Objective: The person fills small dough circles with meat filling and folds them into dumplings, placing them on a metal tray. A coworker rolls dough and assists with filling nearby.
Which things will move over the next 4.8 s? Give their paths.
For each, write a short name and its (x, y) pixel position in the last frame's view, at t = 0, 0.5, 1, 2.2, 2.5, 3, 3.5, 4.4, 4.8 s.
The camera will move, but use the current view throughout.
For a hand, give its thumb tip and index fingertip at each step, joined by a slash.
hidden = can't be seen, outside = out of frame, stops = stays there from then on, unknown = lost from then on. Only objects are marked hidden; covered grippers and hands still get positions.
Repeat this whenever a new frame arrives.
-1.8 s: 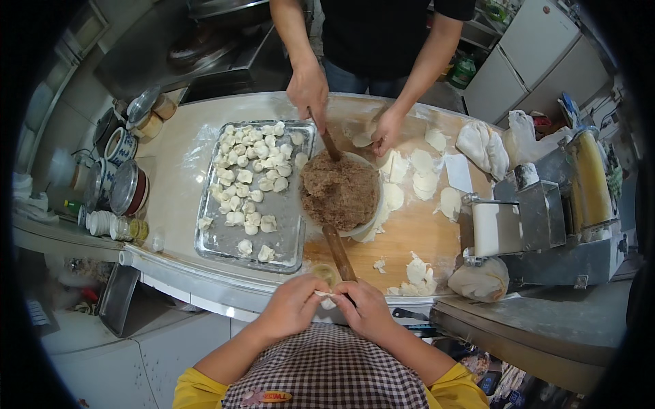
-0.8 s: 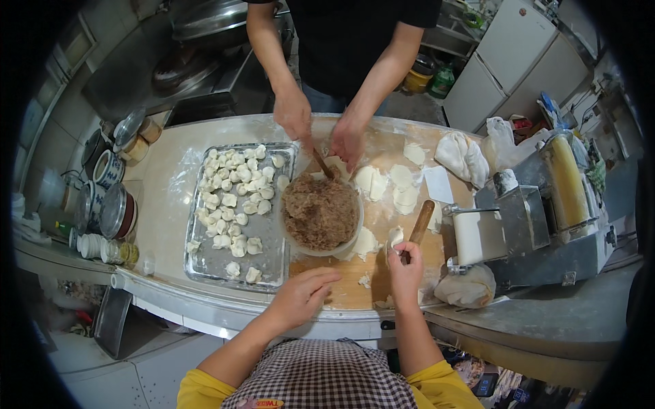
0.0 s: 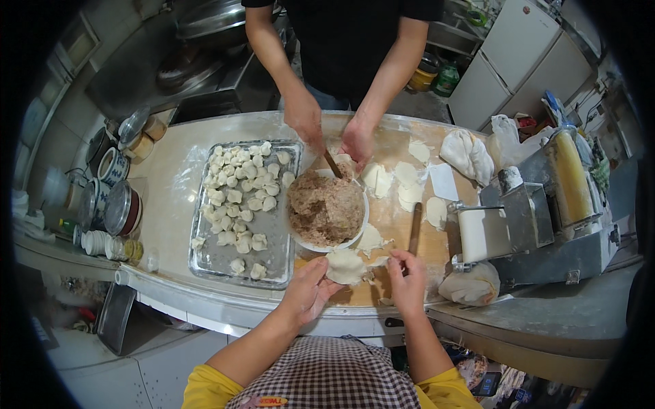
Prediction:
flat wooden spatula: (414, 233) (404, 232) (331, 242) (308, 244) (291, 258) (298, 266) (343, 227) (332, 230) (334, 233)
dumpling dough wrapper: (345, 267) (321, 261) (295, 255) (296, 247) (287, 253) (284, 255) (319, 276) (300, 271) (314, 279)
left hand: (325, 257)/(343, 255) (303, 253)/(319, 251) (290, 253)/(296, 243) (295, 253)/(300, 231) (284, 261)/(286, 240) (275, 256)/(285, 239) (305, 272)/(313, 262) (282, 256)/(308, 254) (310, 281)/(312, 277)
right hand: (386, 264)/(391, 253) (389, 269)/(390, 251) (351, 263)/(342, 247) (325, 268)/(317, 249) (315, 285)/(303, 263) (318, 294)/(308, 269) (315, 276)/(317, 266) (313, 273)/(313, 260) (319, 281)/(322, 277)

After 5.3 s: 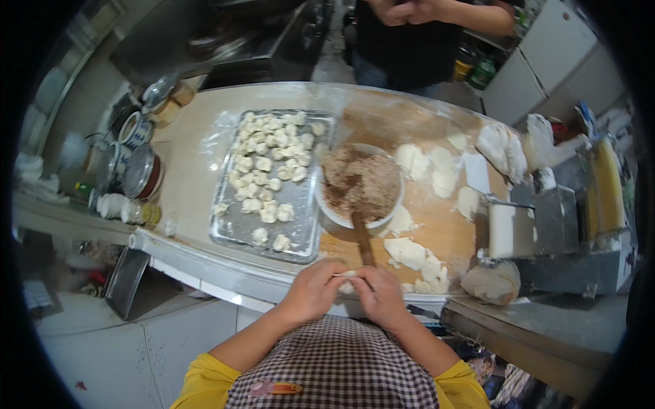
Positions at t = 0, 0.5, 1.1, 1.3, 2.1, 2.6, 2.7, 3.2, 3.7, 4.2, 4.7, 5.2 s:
flat wooden spatula: (363, 240) (431, 229) (380, 239) (419, 227) (421, 228) (346, 280) (343, 279) (350, 256) (331, 258) (350, 214) (329, 227) (331, 204)
dumpling dough wrapper: (346, 281) (281, 234) (275, 229) stops
dumpling dough wrapper: (405, 252) (405, 252) (367, 250) (369, 253) (361, 251) (315, 242) (314, 242) (324, 248) (317, 241) (327, 222) stops
left hand: (342, 278)/(342, 272) (283, 248)/(287, 230) (354, 237)/(371, 237) (360, 243)/(375, 238) (350, 250)/(362, 234) (307, 233)/(317, 230) (304, 233)/(315, 230) (311, 236)/(327, 234) (302, 227)/(320, 225) (319, 216)/(328, 212) (311, 202)/(332, 199) (311, 205)/(331, 202)
right hand: (351, 281)/(353, 275) (417, 258)/(423, 254) (371, 272)/(374, 260) (384, 266)/(391, 254) (401, 257)/(402, 244) (364, 296)/(358, 287) (359, 297)/(354, 288) (369, 285)/(362, 266) (354, 286)/(346, 263) (365, 230)/(357, 213) (354, 255)/(346, 231) (354, 245)/(345, 222)

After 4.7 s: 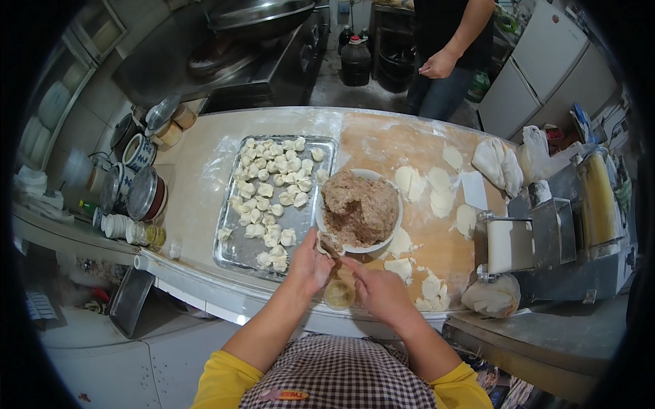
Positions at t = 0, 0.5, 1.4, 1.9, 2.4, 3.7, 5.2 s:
flat wooden spatula: (332, 251) (333, 228) (326, 258) (326, 265) (365, 240) (370, 229) (397, 247)
dumpling dough wrapper: (327, 245) (330, 244) (321, 254) (318, 249) (341, 269) (334, 271) (301, 265)
left hand: (314, 227)/(334, 223) (314, 229)/(333, 226) (296, 241)/(317, 239) (288, 234)/(315, 230) (344, 272)/(348, 257) (321, 252)/(342, 251) (294, 279)/(302, 267)
right hand: (356, 277)/(348, 254) (356, 267)/(347, 246) (347, 290)/(337, 265) (346, 291)/(337, 273) (353, 281)/(353, 272) (346, 275)/(350, 263) (384, 279)/(382, 269)

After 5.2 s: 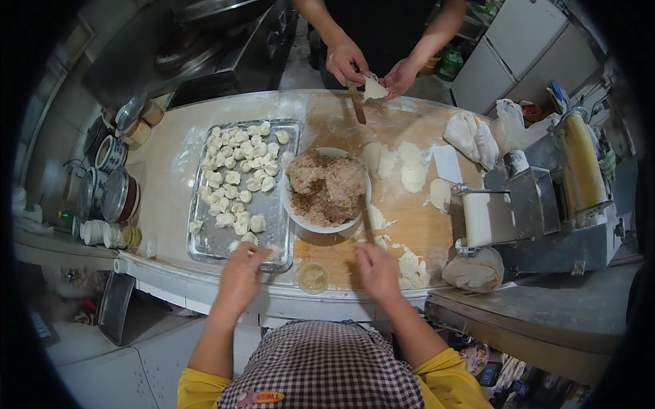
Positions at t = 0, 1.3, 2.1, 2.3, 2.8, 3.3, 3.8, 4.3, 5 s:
flat wooden spatula: (367, 225) (360, 211) (320, 217) (319, 214) (301, 230) (305, 225) (302, 223) (305, 224) (294, 242)
dumpling dough wrapper: (271, 252) (265, 237) stops
dumpling dough wrapper: (380, 244) (302, 253) (301, 231) (298, 230) (297, 231) (299, 231) (298, 230) (298, 230) (287, 236)
left hand: (265, 265)/(271, 253) (295, 244)/(305, 243) (296, 233)/(300, 219) (293, 233)/(297, 217) (298, 235)/(301, 212) (297, 235)/(301, 216) (295, 235)/(299, 216) (298, 236)/(301, 214) (285, 248)/(281, 220)
right hand: (357, 258)/(354, 249) (371, 252)/(368, 225) (337, 250)/(325, 227) (338, 243)/(324, 221) (325, 260)/(315, 236) (327, 247)/(317, 228) (327, 242)/(317, 227) (329, 248)/(320, 226) (315, 271)/(303, 247)

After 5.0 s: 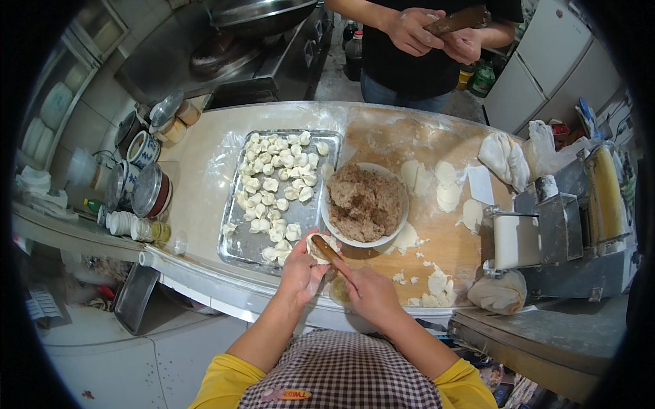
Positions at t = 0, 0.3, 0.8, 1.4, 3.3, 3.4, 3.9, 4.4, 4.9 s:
flat wooden spatula: (330, 254) (327, 257) (332, 253) (384, 233) (379, 230) (380, 232) (373, 251) (422, 220) (414, 240)
dumpling dough wrapper: (322, 247) (318, 243) (320, 246) (347, 268) (354, 277) (356, 279) (350, 296) hidden hidden
dumpling dough wrapper: hidden hidden hidden (403, 237) (403, 237) (403, 237) (403, 237) (396, 248) (391, 268)
left hand: (319, 259)/(317, 231) (312, 244)/(315, 227) (301, 233)/(322, 227) (350, 265)/(352, 248) (349, 274)/(352, 270) (351, 279)/(353, 275) (335, 291)/(343, 283) (325, 276)/(329, 257) (378, 271)/(383, 274)
right hand: (348, 283)/(338, 260) (343, 287)/(334, 264) (350, 289)/(344, 266) (359, 275)/(361, 266) (360, 276)/(362, 272) (361, 279)/(362, 276) (365, 291)/(363, 284) (410, 254)/(415, 248) (382, 279)/(393, 272)

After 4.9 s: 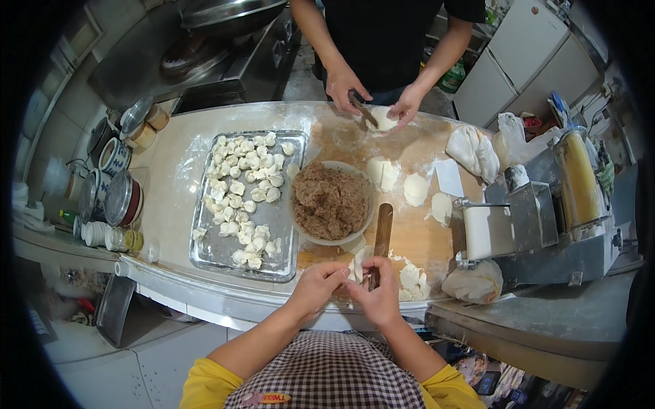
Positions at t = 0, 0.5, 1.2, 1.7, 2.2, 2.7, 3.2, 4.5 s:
flat wooden spatula: (382, 235) (368, 230) (386, 216) (314, 228) (324, 243) (304, 232) (310, 243) (292, 244)
dumpling dough wrapper: (359, 265) (342, 255) (301, 253) (304, 242) (305, 244) (301, 240) (304, 243) (289, 243)
left hand: (347, 268)/(353, 271) (325, 254)/(339, 247) (294, 247)/(303, 240) (298, 242)/(304, 229) (305, 246)/(309, 226) (301, 247)/(303, 226) (306, 248)/(307, 228) (289, 250)/(289, 228)
right hand: (352, 276)/(363, 268) (356, 269)/(362, 260) (393, 259)/(392, 236) (335, 247)/(326, 234) (342, 266)/(337, 247) (329, 253)/(320, 235) (332, 275)/(324, 252) (315, 277)/(307, 249)

